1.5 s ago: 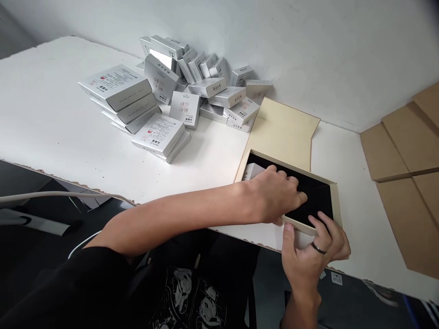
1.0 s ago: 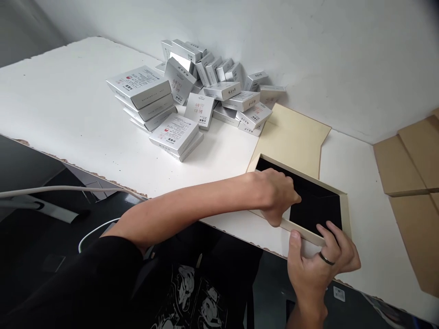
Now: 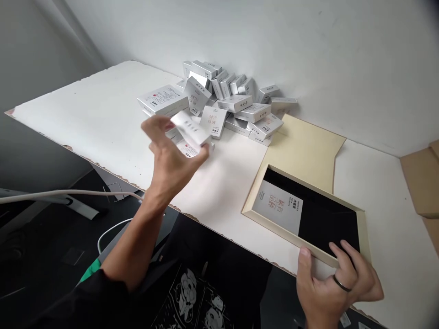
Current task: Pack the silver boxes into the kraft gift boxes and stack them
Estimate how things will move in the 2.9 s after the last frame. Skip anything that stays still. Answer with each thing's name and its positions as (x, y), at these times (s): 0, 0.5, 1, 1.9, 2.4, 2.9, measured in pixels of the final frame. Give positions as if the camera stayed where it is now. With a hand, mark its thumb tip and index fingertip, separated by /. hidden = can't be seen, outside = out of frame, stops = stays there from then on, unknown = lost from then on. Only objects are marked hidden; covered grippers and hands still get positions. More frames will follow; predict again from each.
silver box: (191, 131) (279, 192) (283, 192) (324, 235) stops
silver box: (187, 146) (187, 146) (187, 146) (202, 148) (214, 151) hidden
left hand: (207, 148)/(178, 123) (271, 206)/(289, 183) (301, 224)/(293, 185) (208, 158)/(187, 134) (217, 171)/(210, 142) (378, 291)/(382, 229)
right hand: (300, 243)/(329, 245) (302, 242)/(328, 240) (327, 276)/(393, 283) (307, 258)/(336, 274) (301, 257)/(353, 263) (339, 283)/outside

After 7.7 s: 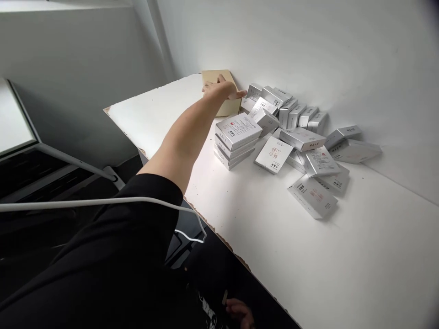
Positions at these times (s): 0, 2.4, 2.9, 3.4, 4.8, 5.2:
kraft gift box: (221, 91) (210, 89) stops
silver box: (312, 196) (361, 229) (346, 169) (357, 184) (378, 251) (363, 241)
silver box: (334, 179) (334, 179) (334, 179) (343, 186) (376, 268) (361, 258)

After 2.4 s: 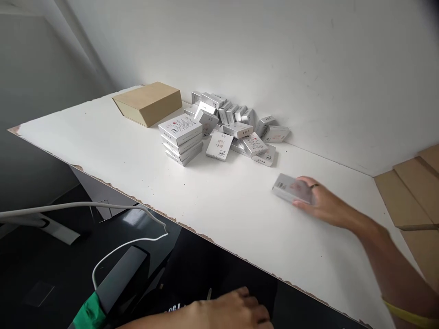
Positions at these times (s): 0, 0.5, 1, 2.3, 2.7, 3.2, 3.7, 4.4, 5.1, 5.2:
silver box: (293, 190) (275, 151) (283, 159) (302, 200) (293, 197) (309, 185) (301, 198) (297, 197) (285, 188) (284, 188)
silver box: (267, 157) (267, 157) (271, 161) (297, 210) (289, 206) (291, 202) (291, 202) (282, 209) (271, 196) (270, 195)
right hand: (291, 197)/(293, 180) (264, 164)/(278, 139) (274, 173)/(286, 147) (279, 178)/(295, 185) (279, 190)/(292, 190) (313, 197)/(288, 174) (329, 216)/(309, 211) (291, 213)/(300, 196) (277, 205)/(290, 186) (275, 206)/(287, 186)

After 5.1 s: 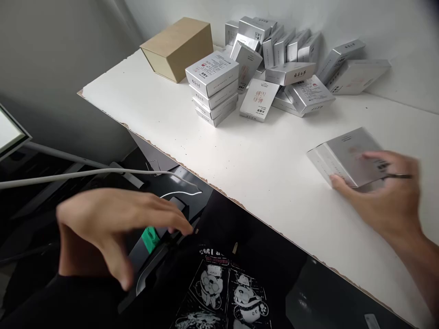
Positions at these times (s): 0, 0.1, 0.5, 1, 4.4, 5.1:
silver box: (353, 157) (352, 158) (261, 143) stops
silver box: (325, 165) (325, 165) (258, 152) stops
silver box: (310, 94) (310, 94) (310, 94) (310, 94) (321, 106) (271, 120)
right hand: (334, 178)/(364, 154) (328, 179)/(355, 155) (333, 189)/(384, 154) (342, 199)/(385, 176) (306, 131)/(333, 91) (285, 70)/(318, 55)

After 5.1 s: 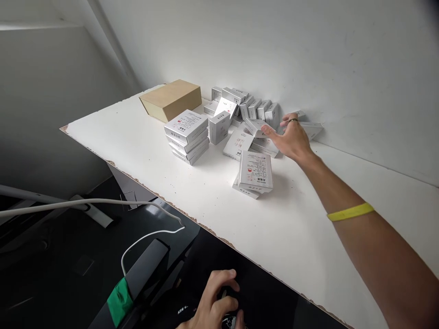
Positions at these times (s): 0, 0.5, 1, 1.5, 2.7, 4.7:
silver box: (259, 128) (276, 122) (258, 151) (263, 161) (318, 152) (260, 167)
left hand: (226, 301)/(234, 311) (222, 291)/(229, 301) (226, 299)/(235, 308) (225, 296)/(235, 307) (228, 293)/(237, 300) (216, 293)/(222, 296)
right hand: (259, 129)/(280, 119) (267, 134)/(283, 109) (283, 162)/(253, 181) (298, 178)/(257, 184) (297, 168)/(345, 137) (215, 133)/(224, 107)

